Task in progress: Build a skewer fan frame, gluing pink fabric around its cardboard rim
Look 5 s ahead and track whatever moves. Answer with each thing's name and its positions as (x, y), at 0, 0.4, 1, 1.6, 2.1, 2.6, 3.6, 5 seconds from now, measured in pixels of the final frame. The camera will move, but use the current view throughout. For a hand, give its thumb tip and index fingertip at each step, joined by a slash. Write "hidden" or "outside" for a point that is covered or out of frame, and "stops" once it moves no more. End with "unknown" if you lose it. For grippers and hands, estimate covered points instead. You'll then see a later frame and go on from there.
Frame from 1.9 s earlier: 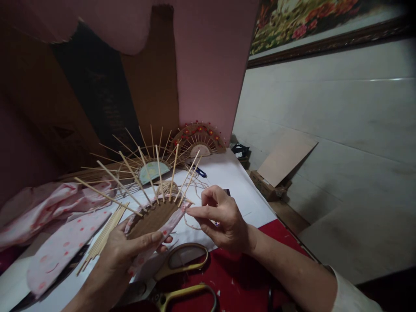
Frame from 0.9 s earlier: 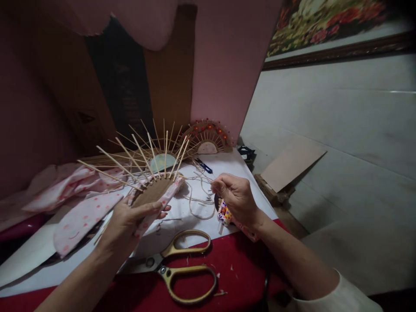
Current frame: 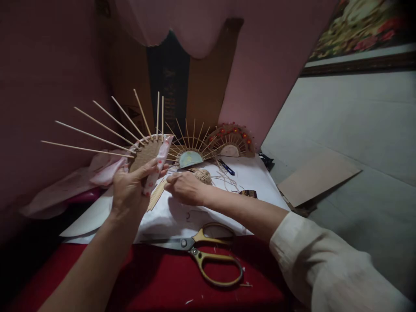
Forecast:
cardboard skewer fan frame with pink fabric rim: (147, 159) (148, 159) (183, 175) (201, 191) (204, 192) (203, 193) (204, 193) (207, 194)
single bamboo skewer: hidden hidden (251, 157) (254, 168) (244, 176) stops
left hand: (162, 162)/(155, 154) (155, 156)/(153, 153) (194, 182)/(189, 175) (214, 197)/(202, 183) (216, 200)/(204, 184) (215, 200)/(203, 181) (218, 200)/(206, 186) (221, 201)/(210, 190)

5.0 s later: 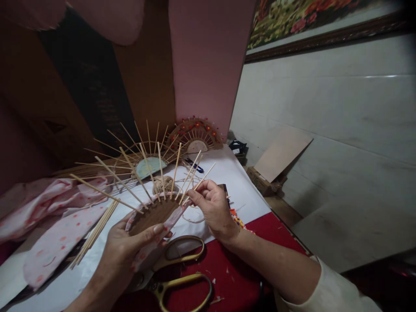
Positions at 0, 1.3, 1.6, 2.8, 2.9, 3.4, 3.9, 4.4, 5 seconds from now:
cardboard skewer fan frame with pink fabric rim: (155, 217) (154, 216) (155, 215) (155, 215) (154, 215) (147, 211) (146, 210) (149, 212) (142, 211)
single bamboo skewer: (200, 182) (201, 182) (201, 181) (200, 180) (199, 179) (191, 169) (186, 165) (193, 166) (192, 162)
left hand: (170, 223)/(162, 208) (169, 225)/(157, 211) (169, 225)/(158, 211) (170, 224)/(160, 210) (168, 222)/(159, 209) (160, 220)/(151, 208) (158, 221)/(151, 219) (158, 228)/(153, 225) (154, 220)/(147, 198)
right hand: (188, 190)/(197, 191) (188, 190)/(196, 192) (188, 190)/(197, 192) (188, 188)/(195, 190) (191, 185)/(194, 190) (197, 182)/(187, 189) (187, 191)/(189, 196) (180, 206)/(182, 186) (199, 187)/(199, 194)

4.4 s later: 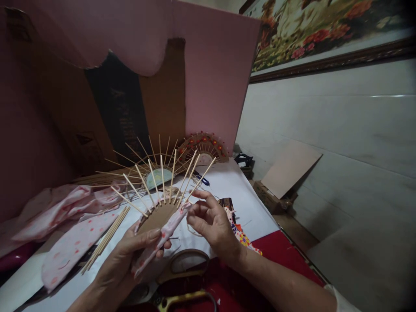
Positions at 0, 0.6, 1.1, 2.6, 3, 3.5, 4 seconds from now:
cardboard skewer fan frame with pink fabric rim: (160, 220) (154, 218) (151, 213) (172, 222) (170, 221) (163, 216) (160, 216)
single bamboo skewer: (202, 179) (200, 175) (184, 171) (204, 184) (202, 183) (194, 178) (192, 177)
left hand: (167, 236)/(163, 233) (164, 228)/(158, 206) (157, 225)/(149, 210) (172, 223)/(172, 218) (172, 221)/(172, 218) (165, 219)/(165, 221) (162, 217)/(159, 220)
right hand: (188, 215)/(191, 197) (206, 199)/(207, 206) (240, 180)/(233, 190) (175, 227)/(176, 223) (180, 218)/(180, 224) (191, 207)/(185, 224) (195, 206)/(192, 227)

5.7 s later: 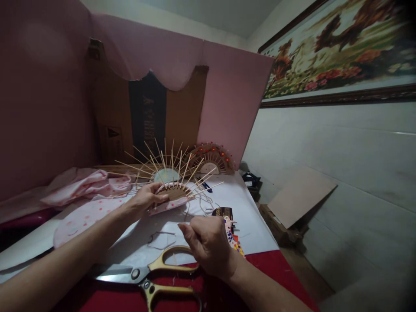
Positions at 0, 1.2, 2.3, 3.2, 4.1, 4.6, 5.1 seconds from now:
cardboard skewer fan frame with pink fabric rim: (172, 196) (170, 193) (175, 205) (175, 205) (170, 201) stops
single bamboo skewer: (208, 188) (212, 176) (217, 184) (217, 184) (207, 177) (212, 176) (213, 179)
left hand: (172, 197)/(172, 189) (168, 197)/(169, 184) (182, 213)/(185, 202) (183, 213)/(186, 203) (178, 207)/(178, 198) (181, 208)/(180, 202) (183, 208)/(178, 200)
right hand: (182, 227)/(194, 243) (193, 203)/(194, 200) (192, 205)/(192, 214) (186, 213)/(189, 217) (203, 197)/(201, 217) (204, 196)/(196, 210) (208, 197)/(199, 202)

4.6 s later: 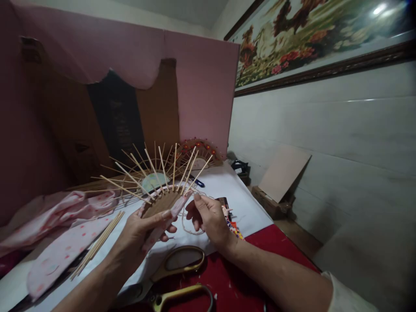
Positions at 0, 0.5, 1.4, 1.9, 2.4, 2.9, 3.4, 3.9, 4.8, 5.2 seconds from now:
cardboard skewer fan frame with pink fabric rim: (162, 207) (164, 206) (168, 210) (146, 195) (155, 202) (162, 208) (161, 210) (160, 212) (159, 213) (158, 207)
single bamboo skewer: (200, 172) (201, 175) (208, 179) (179, 172) (188, 185) (195, 196) (194, 204) (193, 204) (191, 205) (189, 196)
left hand: (174, 212)/(172, 206) (176, 212)/(170, 204) (178, 216)/(173, 211) (155, 199)/(152, 192) unknown
right hand: (195, 194)/(190, 210) (199, 194)/(192, 202) (216, 178)/(203, 189) (213, 180)/(200, 190) (213, 184)/(202, 195) (210, 187)/(200, 201) (209, 190)/(199, 202) (203, 193)/(199, 203) (197, 197)/(197, 203) (195, 200)/(196, 214)

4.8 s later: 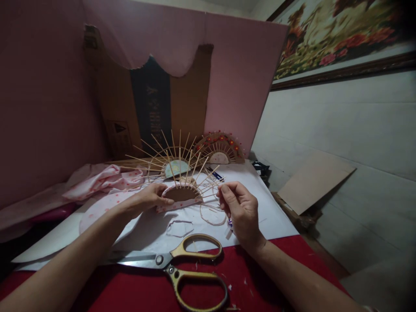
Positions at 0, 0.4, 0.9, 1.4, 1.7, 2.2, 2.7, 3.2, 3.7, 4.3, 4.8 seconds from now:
cardboard skewer fan frame with pink fabric rim: (180, 195) (180, 189) (199, 187) (205, 183) (208, 184) (202, 187) (205, 186) (203, 185) (204, 186) (198, 194) (197, 195)
single bamboo skewer: (211, 194) (210, 185) (248, 172) (251, 170) (251, 172) (252, 175) (253, 173) (250, 172) (251, 174) (244, 171) (242, 172)
left hand: (176, 203)/(175, 200) (177, 195)/(175, 197) (192, 194)/(195, 194) (184, 182)/(197, 194) (190, 185)/(195, 197) (204, 203)/(203, 200) (199, 198)/(200, 202) (199, 196)/(199, 203) (201, 198)/(198, 201) (185, 182)/(185, 192) (187, 184)/(190, 186)
right hand: (223, 186)/(220, 192) (219, 188)/(219, 202) (207, 192)/(206, 206) (215, 185)/(213, 200) (212, 188)/(209, 201) (205, 194)/(202, 206) (207, 193)/(206, 207) (207, 191)/(205, 205) (209, 191)/(206, 208) (202, 198)/(204, 215) (203, 197)/(204, 217)

